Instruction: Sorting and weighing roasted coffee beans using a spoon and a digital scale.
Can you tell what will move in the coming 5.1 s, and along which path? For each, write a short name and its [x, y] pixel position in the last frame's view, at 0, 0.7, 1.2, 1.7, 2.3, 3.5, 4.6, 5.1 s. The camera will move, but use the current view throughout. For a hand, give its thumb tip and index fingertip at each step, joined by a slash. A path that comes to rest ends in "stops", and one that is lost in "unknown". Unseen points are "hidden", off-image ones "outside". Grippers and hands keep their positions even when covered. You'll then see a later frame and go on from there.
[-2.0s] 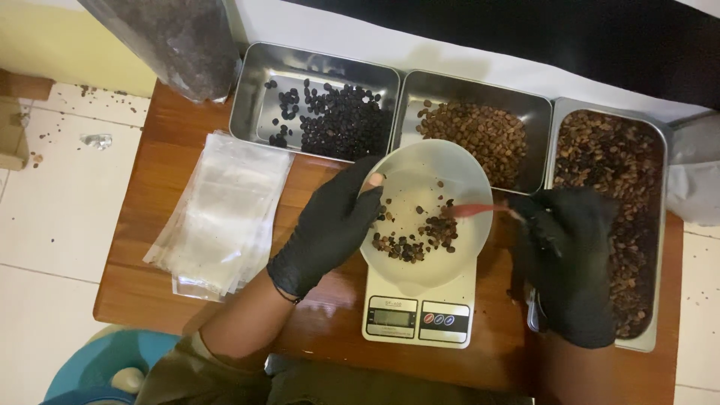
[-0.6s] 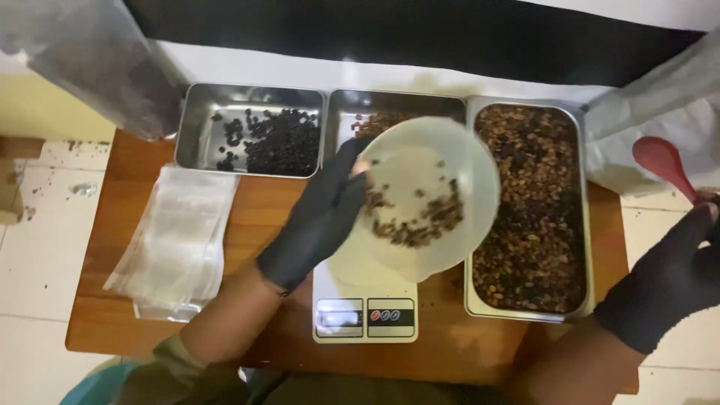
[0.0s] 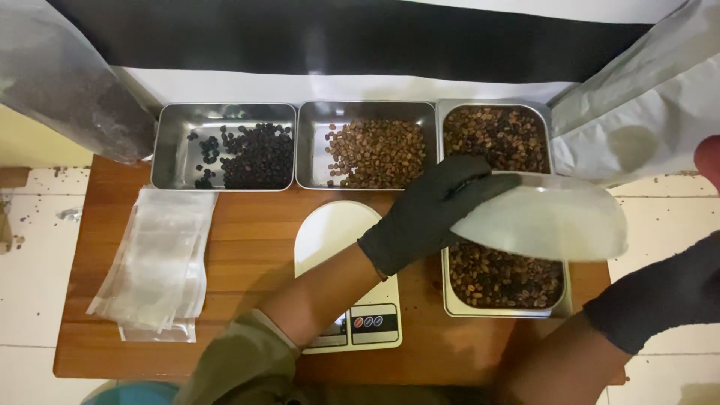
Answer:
translucent plastic bowl: [540, 217] [346, 237] [340, 243] [339, 251] stops
red spoon: [710, 164] [568, 159] [537, 134] [508, 209] [569, 268] [550, 254] [555, 241] [551, 244]
left hand: [479, 212]/[507, 174] [286, 205]/[300, 192] [277, 217]/[299, 215] [254, 214]/[283, 249] [270, 230]/[274, 256] [259, 219]/[289, 246] [276, 289]/[276, 293] [345, 362]/[358, 330]
right hand: [704, 208]/[689, 197] [602, 176]/[595, 168] [537, 147]/[543, 143] [524, 236]/[519, 222] [600, 278]/[602, 299] [571, 257]/[562, 256] [574, 243]/[565, 241] [568, 247]/[564, 251]

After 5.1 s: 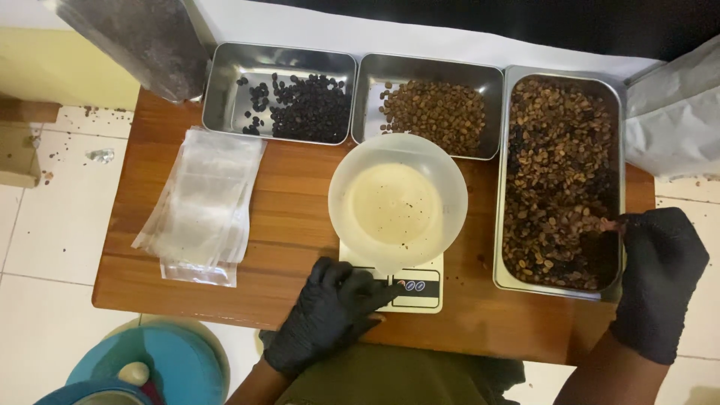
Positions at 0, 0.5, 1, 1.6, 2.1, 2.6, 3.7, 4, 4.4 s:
red spoon: [608, 225] [605, 229] [606, 229] [607, 234] [609, 232] [609, 232] [604, 243] stops
white digital kitchen scale: [393, 267] [393, 267] [393, 267] [384, 278] [380, 278] [380, 278] [389, 278] stops
left hand: [380, 315]/[401, 283] [379, 311]/[396, 279] [340, 265]/[322, 227] [346, 269]/[337, 234] [348, 248]/[369, 243] [357, 240]/[365, 242] [333, 296]/[337, 228] [323, 288]/[333, 238] [341, 310]/[347, 281]
right hand: [627, 229]/[622, 233] [628, 232]/[622, 232] [629, 240]/[619, 233] [628, 239]/[622, 236] [628, 235]/[623, 233] [625, 237]/[619, 235] [620, 247]/[616, 245] stops

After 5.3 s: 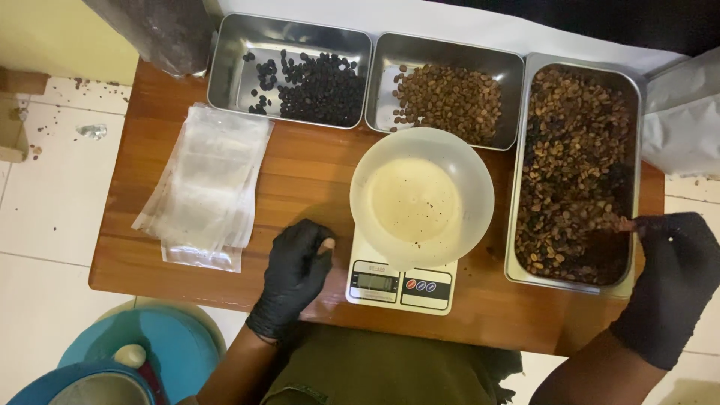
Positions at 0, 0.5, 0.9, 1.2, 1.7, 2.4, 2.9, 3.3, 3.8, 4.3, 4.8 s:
red spoon: [622, 225] [485, 196] [558, 188] [607, 217] [608, 222] [610, 230] [546, 205] [486, 182] [595, 228] [606, 219] [618, 207]
left hand: [331, 240]/[332, 247] [339, 238]/[339, 239] [336, 239]/[339, 243] [337, 240]/[340, 245] [336, 238]/[341, 241] [337, 235]/[343, 233] stops
right hand: [641, 228]/[636, 229] [534, 200]/[532, 195] [589, 205]/[588, 202] [609, 237]/[625, 240] [593, 237]/[593, 235] [633, 228]/[626, 235] [641, 222]/[628, 222] [523, 205]/[526, 187] [595, 233]/[621, 256] [597, 238]/[602, 242] [637, 215]/[638, 216]

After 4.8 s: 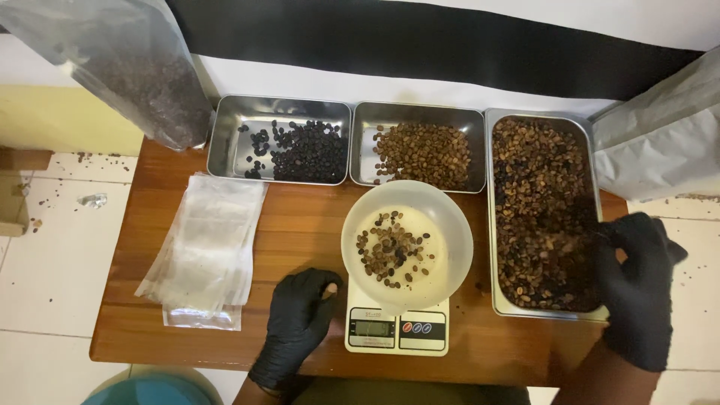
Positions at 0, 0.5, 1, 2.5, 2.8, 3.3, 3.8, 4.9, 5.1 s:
red spoon: [581, 240] [541, 215] [561, 262] [512, 213] [576, 226] [552, 252] [568, 262] [585, 251] [577, 270]
right hand: [598, 245]/[599, 246] [575, 232]/[574, 228] [562, 272]/[565, 266] [551, 221]/[547, 222] [598, 244]/[596, 238] [559, 266]/[568, 260] [573, 271]/[583, 278] [620, 255]/[614, 251] [585, 278]/[596, 279]

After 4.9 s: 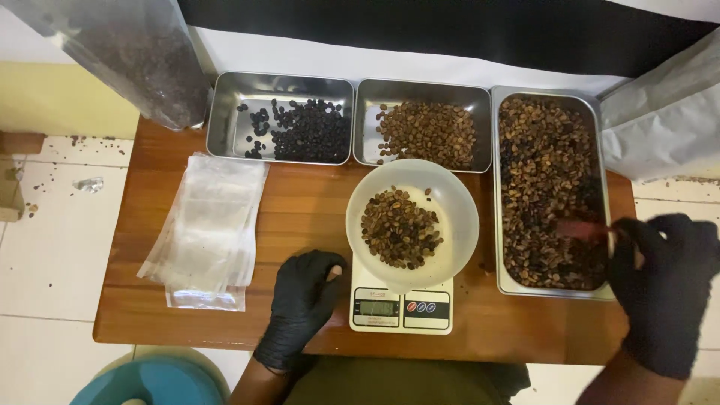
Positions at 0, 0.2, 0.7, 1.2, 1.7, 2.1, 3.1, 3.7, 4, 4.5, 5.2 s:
red spoon: [588, 230] [579, 249] [583, 244] [587, 240] [501, 211] [551, 239] [578, 237] [584, 239] [587, 240] [514, 211] [574, 254]
right hand: [623, 232]/[617, 229] [587, 257]/[597, 258] [572, 256]/[577, 261] [600, 247]/[601, 245] [528, 208]/[527, 221] [580, 253]/[582, 249] [582, 246]/[588, 250] [572, 259]/[583, 263] [605, 248]/[603, 248] [544, 211]/[546, 220] [596, 267]/[599, 267]

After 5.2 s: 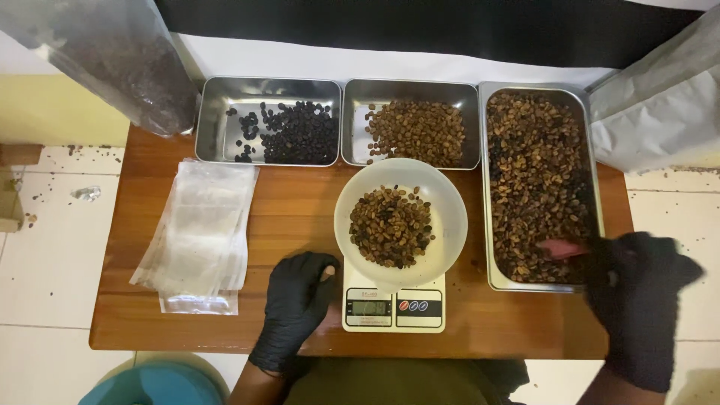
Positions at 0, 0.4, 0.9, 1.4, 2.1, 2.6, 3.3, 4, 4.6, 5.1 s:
red spoon: [569, 249] [573, 245] [577, 240] [581, 217] [550, 200] [560, 227] [570, 223] [583, 219] [569, 196] [555, 238]
right hand: [592, 261]/[594, 262] [550, 254]/[549, 250] [577, 251]/[585, 256] [602, 221]/[603, 227] [573, 217]/[579, 221] [566, 242]/[559, 230] [573, 249]/[572, 250] [606, 222]/[603, 226] [598, 206]/[598, 199] [559, 242]/[559, 240]

